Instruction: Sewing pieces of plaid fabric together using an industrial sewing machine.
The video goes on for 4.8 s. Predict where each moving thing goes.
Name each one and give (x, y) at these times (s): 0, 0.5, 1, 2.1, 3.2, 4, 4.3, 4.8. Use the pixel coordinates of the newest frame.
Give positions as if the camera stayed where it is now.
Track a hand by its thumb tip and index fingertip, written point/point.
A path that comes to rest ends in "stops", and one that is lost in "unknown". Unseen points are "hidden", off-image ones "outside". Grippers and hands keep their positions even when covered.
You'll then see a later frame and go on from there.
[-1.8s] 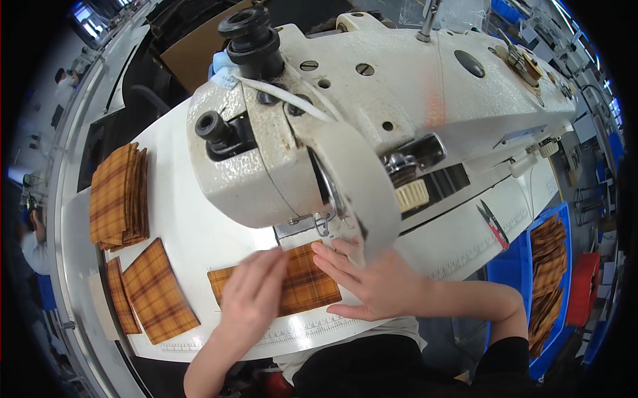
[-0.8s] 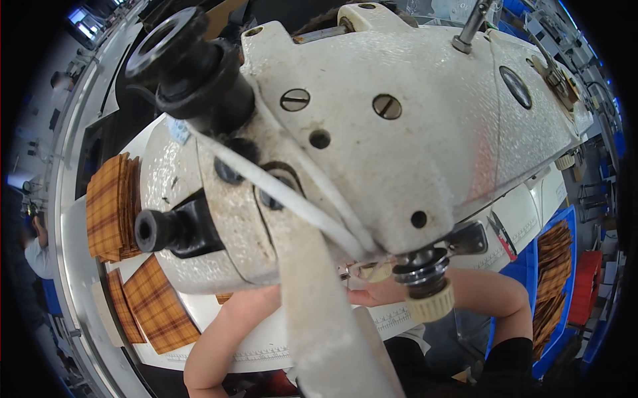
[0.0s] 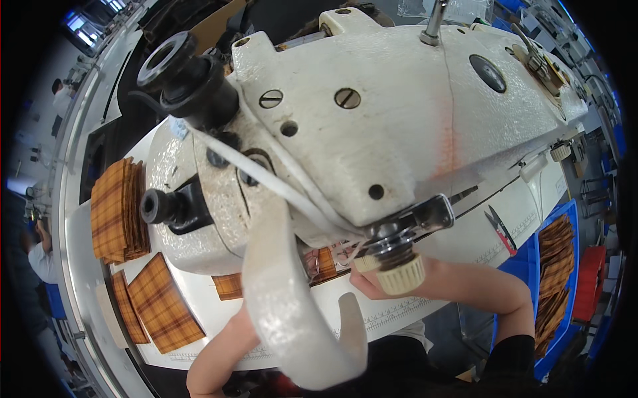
orange plaid fabric piece: (234, 285) (233, 284) hidden (128, 313) stops
orange plaid fabric piece: (162, 305) (162, 305) (162, 305) (162, 305) (125, 304) (274, 316) (278, 320) (282, 316)
left hand: (300, 276)/(303, 260) (286, 274)/(308, 260) (272, 263)/(282, 244) (153, 318)/(146, 310) (156, 329)/(152, 323) (234, 326)/(224, 337) (299, 308)/(284, 299) (286, 298)/(278, 296)
right hand: (355, 271)/(360, 255) (357, 275)/(358, 263) (352, 256)/(351, 245) (367, 236)/(352, 229) (247, 349)/(206, 332) (325, 315)/(316, 294) (323, 326)/(319, 304) (328, 352)/(317, 323)

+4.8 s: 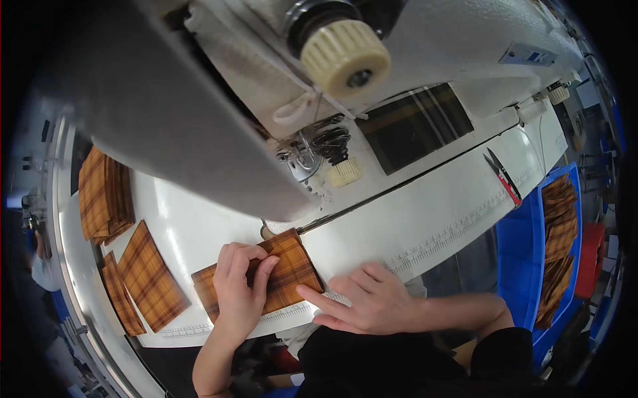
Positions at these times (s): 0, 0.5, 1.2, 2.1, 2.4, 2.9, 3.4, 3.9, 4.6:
orange plaid fabric piece: (264, 278) (265, 279) (265, 278) (266, 288) (245, 287) (206, 243) (199, 250) (213, 246) (244, 261)
left hand: (271, 259)/(261, 257) (271, 261)/(258, 261) (268, 259)/(255, 258) (270, 259)/(260, 264) (288, 285)/(295, 265) (279, 225)/(281, 200) (268, 214)/(272, 201) (281, 250)/(291, 232) (262, 206)/(266, 180)
right hand: (320, 319)/(304, 284) (322, 324)/(308, 290) (321, 323)/(306, 290) (326, 319)/(318, 289) (330, 322)/(319, 286) (317, 258)/(309, 205) (317, 254)/(310, 200) (333, 239)/(340, 217) (336, 211)/(335, 189)

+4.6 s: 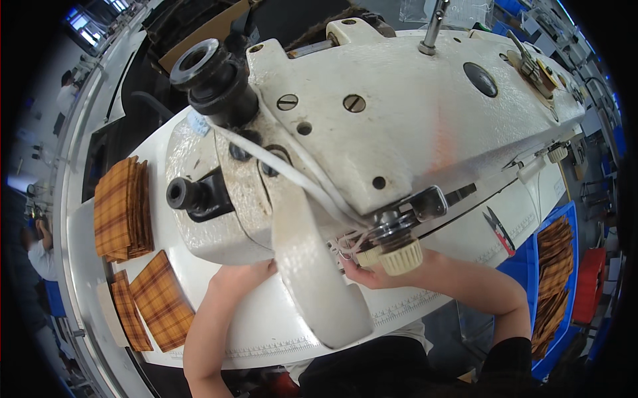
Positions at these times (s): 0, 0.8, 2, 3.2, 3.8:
orange plaid fabric piece: (262, 299) (294, 318) (303, 327) (227, 287) (226, 283)
left hand: (281, 249)/(288, 226) (293, 304)/(279, 301) (294, 341)/(297, 307) (292, 261)/(296, 254) (295, 261)/(299, 248)
right hand: (350, 260)/(350, 241) (336, 347)/(324, 322) (337, 346)/(340, 300) (327, 287)/(355, 268) (330, 282)/(357, 263)

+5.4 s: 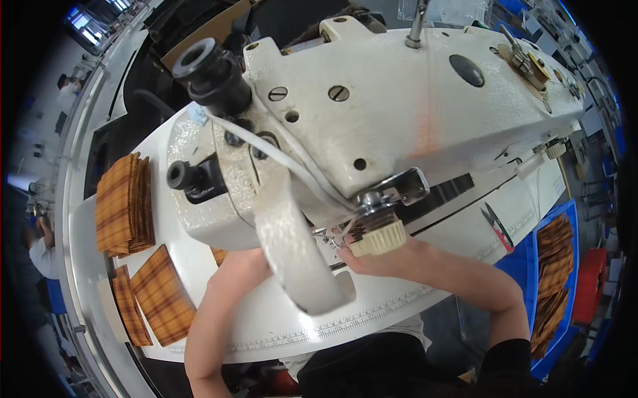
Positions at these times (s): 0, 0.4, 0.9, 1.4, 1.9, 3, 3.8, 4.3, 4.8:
orange plaid fabric piece: (219, 256) (242, 235) (122, 311) stops
orange plaid fabric piece: (162, 298) (162, 298) (162, 298) (162, 292) (158, 295) (265, 319) (276, 315) (283, 313) (286, 310)
left hand: (276, 250)/(283, 232) (216, 226)/(208, 227) (147, 310)/(140, 302) (185, 316)/(181, 312) (183, 313)/(178, 312) (305, 346)/(294, 339) (240, 325)/(227, 327) (296, 296)/(286, 294) (291, 296)/(282, 296)
right hand: (346, 245)/(347, 231) (360, 254)/(336, 241) (369, 244)/(341, 234) (240, 327)/(202, 313) (220, 320)/(190, 313) (329, 349)/(304, 333) (336, 319)/(321, 302) (333, 345)/(318, 325) (325, 349)/(317, 327)

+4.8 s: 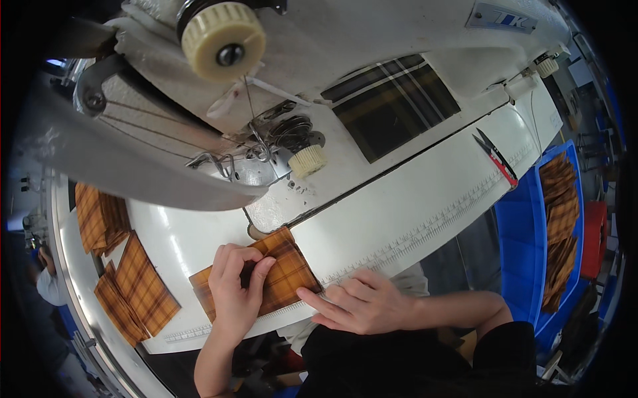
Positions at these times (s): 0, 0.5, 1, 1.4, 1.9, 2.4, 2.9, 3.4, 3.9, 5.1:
orange plaid fabric piece: (262, 276) (263, 276) (260, 277) (248, 281) (201, 252) (199, 251) (197, 249) hidden hidden (262, 287)
left hand: (268, 260)/(257, 261) (268, 260)/(256, 261) (272, 260)/(257, 260) (289, 280)/(288, 254) (273, 221)/(269, 203) (274, 222)/(272, 203) (272, 219)/(263, 204) (269, 226)/(269, 196) (247, 202)/(251, 190) (278, 272)/(290, 244)
right hand: (317, 318)/(301, 292) (318, 316)/(306, 289) (322, 314)/(311, 286) (326, 315)/(315, 280) (311, 247)/(303, 211) (304, 240)/(317, 214) (315, 225)/(326, 213) (321, 217)/(323, 195) (320, 199)/(316, 176) (323, 296)/(306, 265)

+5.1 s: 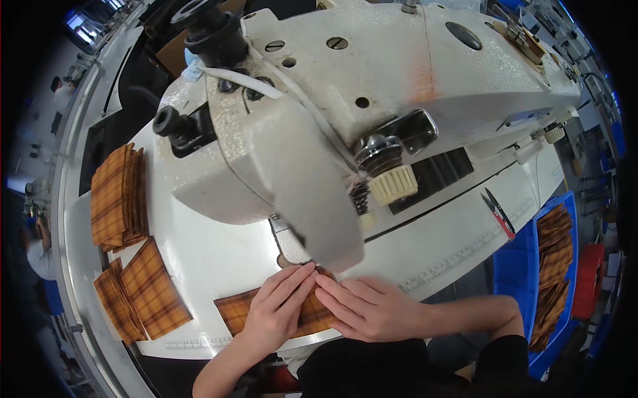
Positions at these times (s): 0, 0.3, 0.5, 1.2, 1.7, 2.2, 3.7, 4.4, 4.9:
orange plaid fabric piece: (277, 309) (309, 304) (311, 301) (258, 270) (221, 272) (218, 271) (288, 251) (241, 266) (263, 251)
left hand: (295, 298)/(311, 275) (294, 297)/(313, 276) (295, 302)/(312, 277) (273, 273)/(278, 242) (290, 250)/(293, 237) (283, 240)/(287, 235) (254, 251)/(261, 235) (210, 255)/(211, 232) (218, 245)/(221, 224)
right hand: (334, 323)/(324, 294) (335, 323)/(327, 288) (333, 326)/(328, 287) (324, 286)/(321, 236) (324, 272)/(352, 245) (321, 267)/(357, 246) (357, 265)/(338, 245) (286, 306)/(256, 260) (337, 311)/(320, 259)

